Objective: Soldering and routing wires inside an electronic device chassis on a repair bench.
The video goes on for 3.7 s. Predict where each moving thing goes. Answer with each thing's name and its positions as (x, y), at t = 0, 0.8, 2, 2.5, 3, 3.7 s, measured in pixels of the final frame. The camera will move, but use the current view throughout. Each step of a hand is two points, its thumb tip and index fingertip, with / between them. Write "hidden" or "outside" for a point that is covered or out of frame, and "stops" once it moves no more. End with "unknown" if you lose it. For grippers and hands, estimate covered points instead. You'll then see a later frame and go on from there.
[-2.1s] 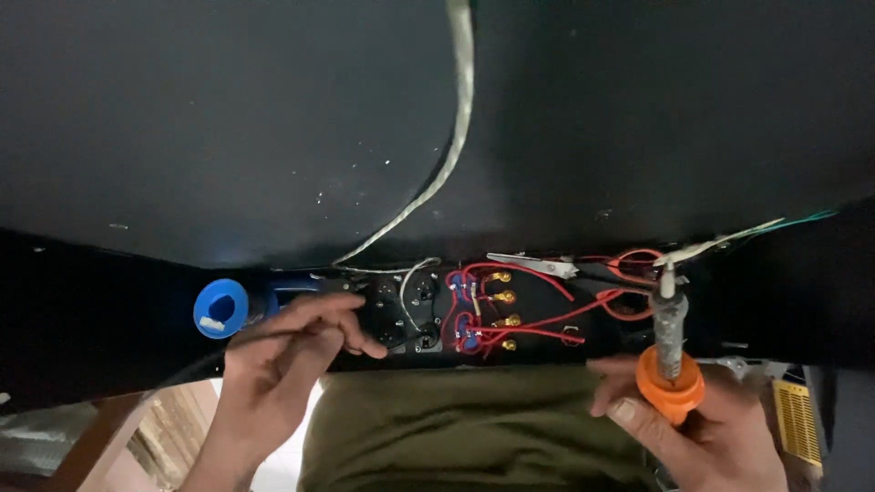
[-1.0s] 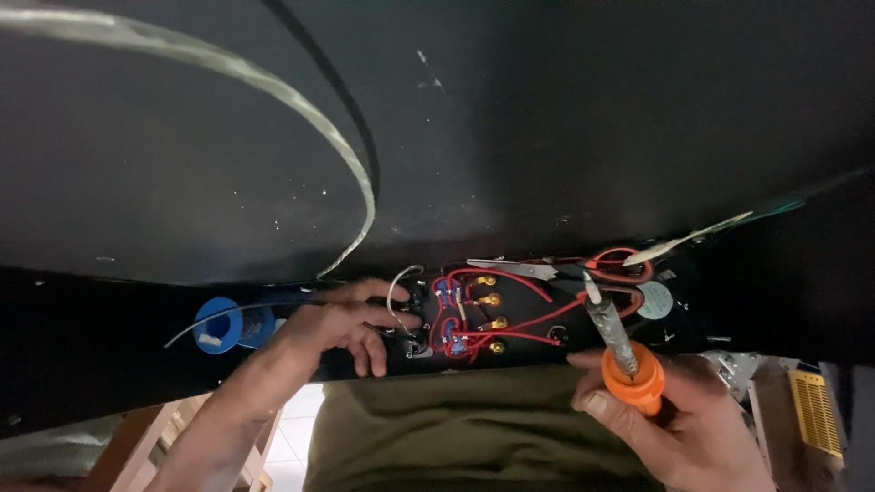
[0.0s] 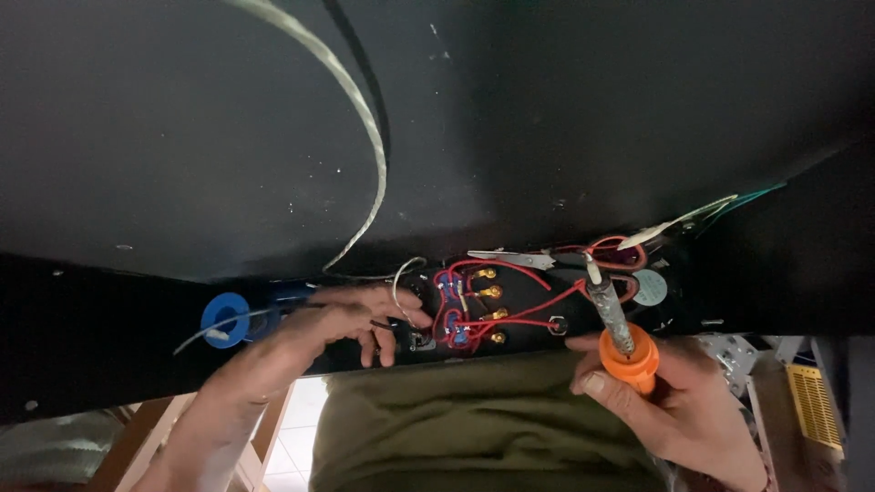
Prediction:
orange-handled soldering iron: (625, 347) (624, 345) (623, 338) (623, 339) (618, 341) (610, 363)
short black wire: (280, 307) (296, 295) (284, 326) (292, 322) (283, 350) hidden
thin short white wire: (395, 283) (395, 283) (415, 285) (413, 284) (397, 282) (402, 287)
left hand: (370, 307)/(419, 300) (354, 312)/(410, 318) (371, 323)/(440, 315) (367, 323)/(438, 321) (370, 334)/(429, 311) (416, 369)/(449, 336)
right hand: (590, 379)/(576, 364) (587, 378)/(572, 349) (587, 374)/(574, 344) (586, 375)/(573, 356) (586, 376)/(574, 361) (574, 406)/(568, 379)

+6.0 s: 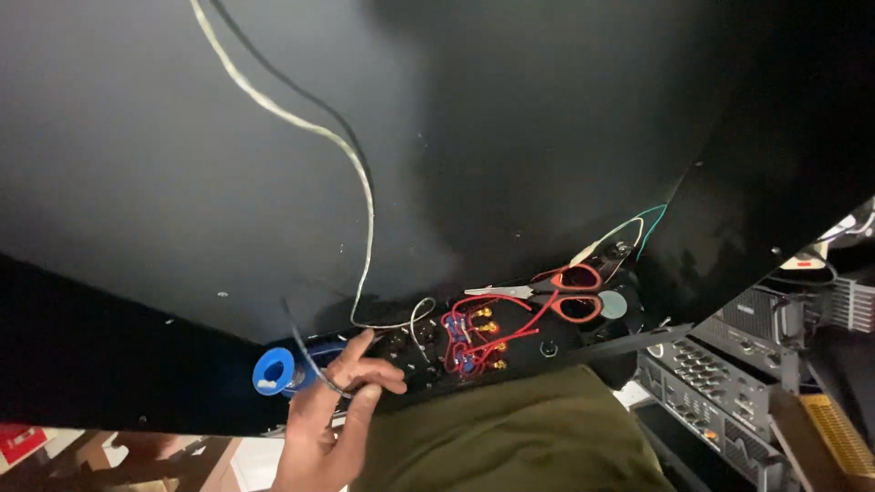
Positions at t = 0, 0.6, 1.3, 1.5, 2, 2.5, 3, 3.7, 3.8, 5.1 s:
short black wire: (325, 380) (444, 353) (460, 388) (463, 399) (328, 405) (297, 411) (298, 413) (317, 413) (330, 409) (331, 378)
thin short white wire: (413, 323) (413, 323) (413, 323) (413, 323) (413, 323) (413, 323) (413, 323) (413, 323) (413, 323) (356, 362)
left hand: (370, 381)/(388, 357) (420, 407)/(450, 338) (494, 409)/(486, 406) (482, 439)/(476, 445) (375, 405)/(371, 348) (345, 395)/(337, 345) (331, 398)/(298, 364) (376, 421)/(369, 355) (390, 424)/(382, 353) (358, 379)/(356, 387)

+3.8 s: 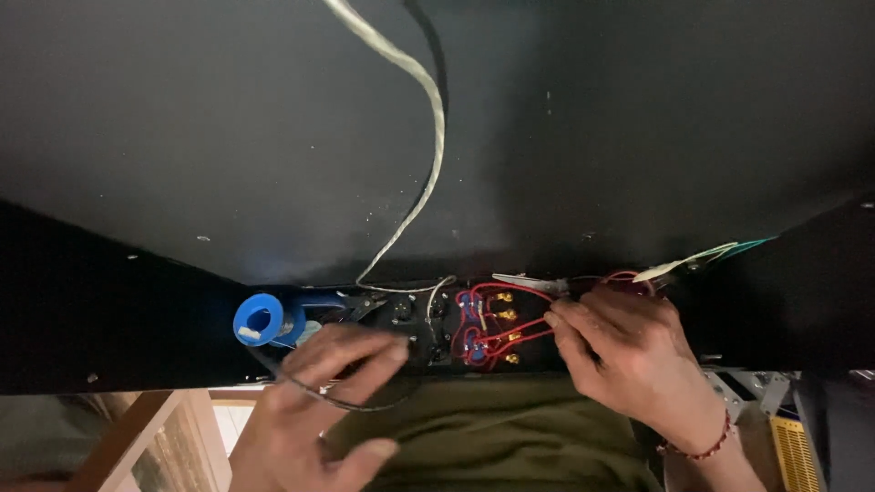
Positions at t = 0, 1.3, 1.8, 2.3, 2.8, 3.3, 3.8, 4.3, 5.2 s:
short black wire: (331, 402) (327, 341) (330, 339) (388, 306) (339, 318) stops
thin short white wire: (429, 302) (358, 328) (376, 317) stops
left hand: (401, 435)/(401, 345) (358, 349)/(355, 356) (237, 364)/(242, 332) (253, 358)/(282, 312) (241, 357)/(268, 315) (263, 345)/(289, 309) (277, 332)/(286, 303) (274, 341)/(286, 298) (271, 336)/(287, 296)
right hand: (557, 313)/(557, 313) (552, 331)/(559, 317) (417, 385)/(413, 352) (424, 367)/(410, 338) (524, 306)/(495, 297) (485, 317)/(451, 307) (466, 310)/(461, 319) (444, 312)/(459, 321) (447, 344)/(459, 338)

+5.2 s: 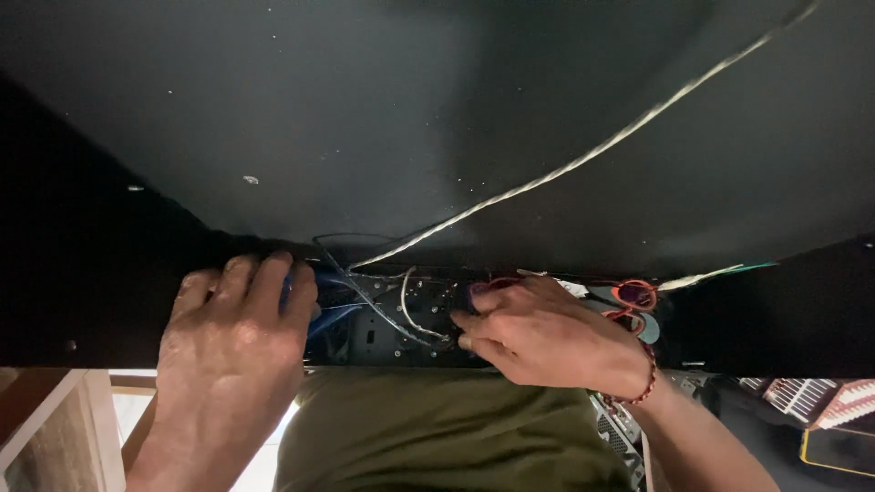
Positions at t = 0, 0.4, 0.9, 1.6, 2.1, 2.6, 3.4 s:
short black wire: (366, 299) (366, 299) (366, 299) (366, 299) (366, 299) (366, 299) (384, 368)
left hand: (271, 316)/(296, 271) (275, 313)/(299, 272) (301, 311)/(314, 271) (272, 335)/(297, 318) (266, 326)/(297, 300) (319, 323)/(322, 295) (402, 366)/(408, 352)
right hand: (467, 339)/(475, 334) (482, 328)/(465, 308) (492, 333)/(446, 296) (522, 333)/(497, 296) (562, 336)/(552, 301) (673, 321)/(668, 291) (618, 308)/(611, 279)

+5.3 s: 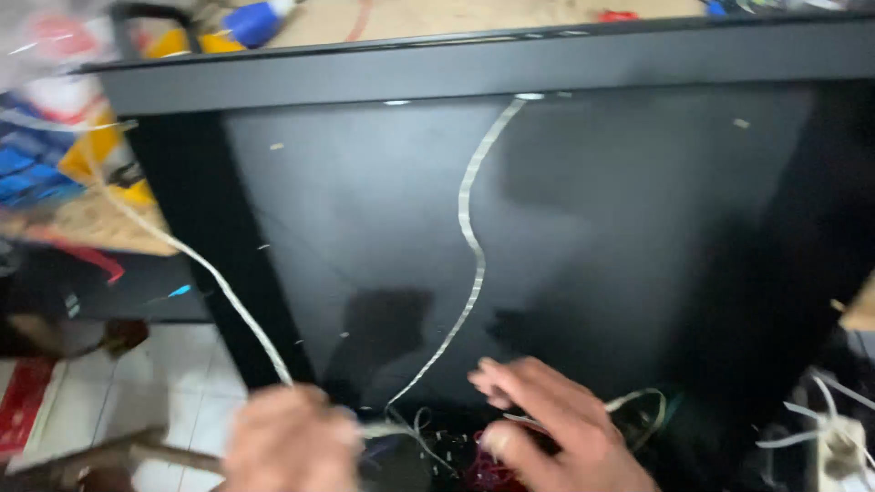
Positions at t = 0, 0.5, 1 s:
long white cable: (212, 271) (536, 413) (392, 362)
right hand: (491, 420)/(480, 365) (554, 394)/(531, 392) (504, 482)/(483, 477)

